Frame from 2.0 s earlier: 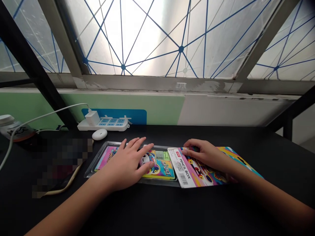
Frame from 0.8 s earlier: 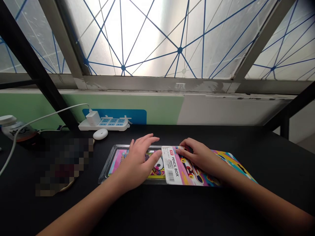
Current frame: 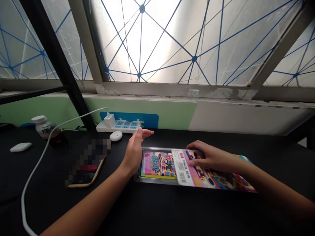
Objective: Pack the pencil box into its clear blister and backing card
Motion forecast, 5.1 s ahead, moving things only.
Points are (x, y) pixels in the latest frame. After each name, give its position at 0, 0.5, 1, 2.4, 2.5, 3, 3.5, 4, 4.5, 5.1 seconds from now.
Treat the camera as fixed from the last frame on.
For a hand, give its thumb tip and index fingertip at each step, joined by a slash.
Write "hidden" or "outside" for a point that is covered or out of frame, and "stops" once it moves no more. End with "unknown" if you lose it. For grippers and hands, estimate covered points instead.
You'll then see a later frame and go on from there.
colorful green pencil box: (170, 166) hidden hidden (175, 159) (171, 162) (172, 162) (178, 159) (176, 162) (170, 169) hidden
clear plastic blister: (171, 168) hidden hidden (176, 162) (172, 162) (173, 161) (178, 159) (177, 165) hidden hidden
printed cartoon backing card: (213, 170) (176, 166) (180, 167) (175, 168) (173, 174) (172, 173) (175, 156) (173, 156) (169, 158) (171, 158)
left hand: (139, 127)/(152, 132) (141, 132)/(147, 131) (146, 143)/(152, 135) (167, 160)/(158, 149) (168, 168)/(161, 151) (165, 174)/(163, 147) (172, 170)/(174, 142) (166, 165)/(166, 154) (167, 172)/(167, 159) (172, 174)/(163, 144)
right hand: (188, 162)/(186, 151) (154, 157)/(157, 145) (195, 153)/(193, 153) (202, 171)/(204, 172) (200, 173)/(198, 174) (192, 177)/(194, 169) (193, 168)/(192, 141) (197, 165)/(196, 157) (188, 170)/(177, 157) (184, 187)/(172, 161)

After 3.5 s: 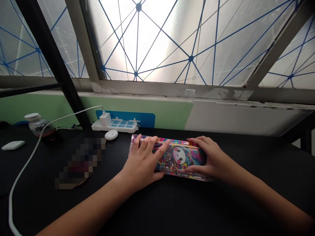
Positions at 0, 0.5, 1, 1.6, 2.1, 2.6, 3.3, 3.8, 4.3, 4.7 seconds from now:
colorful green pencil box: (172, 158) (170, 161) (164, 169) hidden hidden (163, 152) stops
clear plastic blister: (172, 159) (171, 164) hidden hidden hidden (166, 152) stops
printed cartoon backing card: (170, 155) (168, 155) (164, 157) (166, 157) (191, 160) (215, 162) (242, 168) (174, 188) (167, 184) (166, 177)
left hand: (166, 169)/(169, 141) (160, 164)/(160, 153) (161, 171)/(161, 158) (165, 174)/(158, 143) (163, 173)/(158, 143) (161, 167)/(157, 144) (148, 149)/(144, 135) (157, 153)/(156, 142) (159, 152)/(158, 142) (156, 146)/(156, 142)
right hand: (187, 168)/(187, 141) (190, 165)/(190, 157) (181, 169)/(171, 156) (178, 187)/(166, 160) (177, 193)/(170, 156) (183, 182)/(176, 153) (211, 162)/(185, 150) (126, 209)/(129, 175) (136, 198)/(134, 191) (138, 196)/(137, 193)

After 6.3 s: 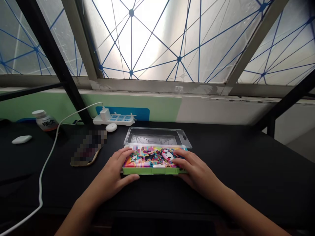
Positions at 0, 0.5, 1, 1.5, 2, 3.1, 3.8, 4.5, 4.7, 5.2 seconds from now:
colorful green pencil box: (155, 161) (158, 166) (157, 159) (161, 164) (155, 160) (157, 164) (158, 161) (155, 137) (156, 136) (146, 131)
clear plastic blister: (157, 138) (157, 138) (157, 138) (157, 138) (157, 138) (157, 138) (157, 138) (157, 138) (157, 138) (148, 133)
printed cartoon backing card: (157, 155) (157, 155) (157, 155) (157, 155) (157, 155) (157, 155) (157, 155) (157, 155) (157, 155) (165, 164)
left hand: (135, 172)/(135, 152) (133, 175)/(129, 144) (131, 163)/(129, 152) (133, 164)/(133, 157) (132, 170)/(129, 148) (128, 171)/(127, 151) (121, 162)/(125, 148) (138, 141)/(134, 132) (146, 139)/(141, 128) (151, 136)/(148, 128)
right hand: (177, 171)/(171, 163) (183, 156)/(180, 151) (189, 161)/(179, 153) (185, 159)/(182, 151) (172, 153)/(171, 148) (187, 204)/(181, 163) (187, 173)/(186, 154) (175, 148)/(173, 134) (174, 150)/(170, 139) (170, 175)/(162, 161)

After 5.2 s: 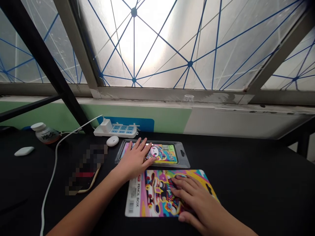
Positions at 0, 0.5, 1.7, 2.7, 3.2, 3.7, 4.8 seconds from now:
colorful green pencil box: (150, 153) (145, 156) (145, 156) (161, 164) (164, 166) hidden (169, 156)
clear plastic blister: (153, 154) (147, 156) (147, 156) (163, 165) (166, 167) hidden (169, 156)
printed cartoon backing card: (172, 193) (179, 205) (213, 170) (208, 175) (208, 175) (168, 168) (168, 168)
left hand: (156, 158)/(153, 144) (149, 159)/(148, 145) unknown
right hand: (179, 215)/(169, 191) (186, 178)/(192, 180) (193, 155)/(195, 157) (188, 157)/(191, 159) (195, 169)/(191, 154) (146, 161)/(149, 152) (188, 169)/(186, 170)

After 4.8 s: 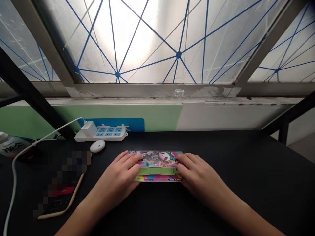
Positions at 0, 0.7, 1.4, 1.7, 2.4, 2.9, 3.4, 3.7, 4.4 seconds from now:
colorful green pencil box: (157, 165) (156, 166) (147, 177) (143, 176) (134, 176) (134, 176) (134, 176) (134, 176) (138, 159)
clear plastic blister: (158, 164) (160, 165) (154, 176) (153, 169) (151, 158) stops
printed cartoon backing card: (158, 175) (158, 160) (154, 162) (158, 165) (193, 165) (210, 169) (188, 217) (159, 196) (154, 193)
left hand: (139, 174)/(139, 174) (142, 179)/(146, 155) (137, 177)/(140, 166) (147, 188)/(146, 158) (153, 191)/(147, 153) (144, 175)/(141, 153) (141, 160)/(144, 151) (143, 165)/(150, 157) (141, 165)/(136, 146)
right hand: (181, 171)/(180, 172) (178, 168)/(177, 145) (175, 172)/(163, 161) (158, 188)/(149, 166) (178, 185)/(174, 159) (190, 173)/(171, 164) outside/(135, 227) (128, 213)/(126, 206) (160, 161)/(161, 147)

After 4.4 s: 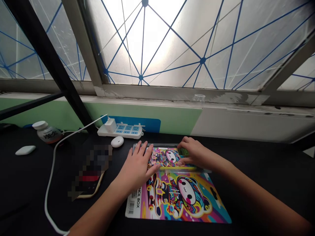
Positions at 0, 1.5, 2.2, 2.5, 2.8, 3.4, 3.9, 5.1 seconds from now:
colorful green pencil box: (163, 157) (193, 226) (192, 223) (187, 214) (175, 210) (175, 207) (181, 204) (170, 158)
left hand: (160, 164)/(154, 146) (147, 222)/(139, 178) (146, 212)/(145, 188) (144, 202)/(143, 185) (146, 214)/(140, 180) (142, 220)/(140, 180) (142, 211)/(137, 178) (151, 161)/(145, 146)
right hand: (177, 163)/(178, 150) (217, 178)/(209, 179) (221, 216)/(216, 192) (212, 196)/(210, 179) (180, 196)/(176, 185) (179, 194)/(181, 193) outside/(211, 200) (198, 170)/(192, 158)

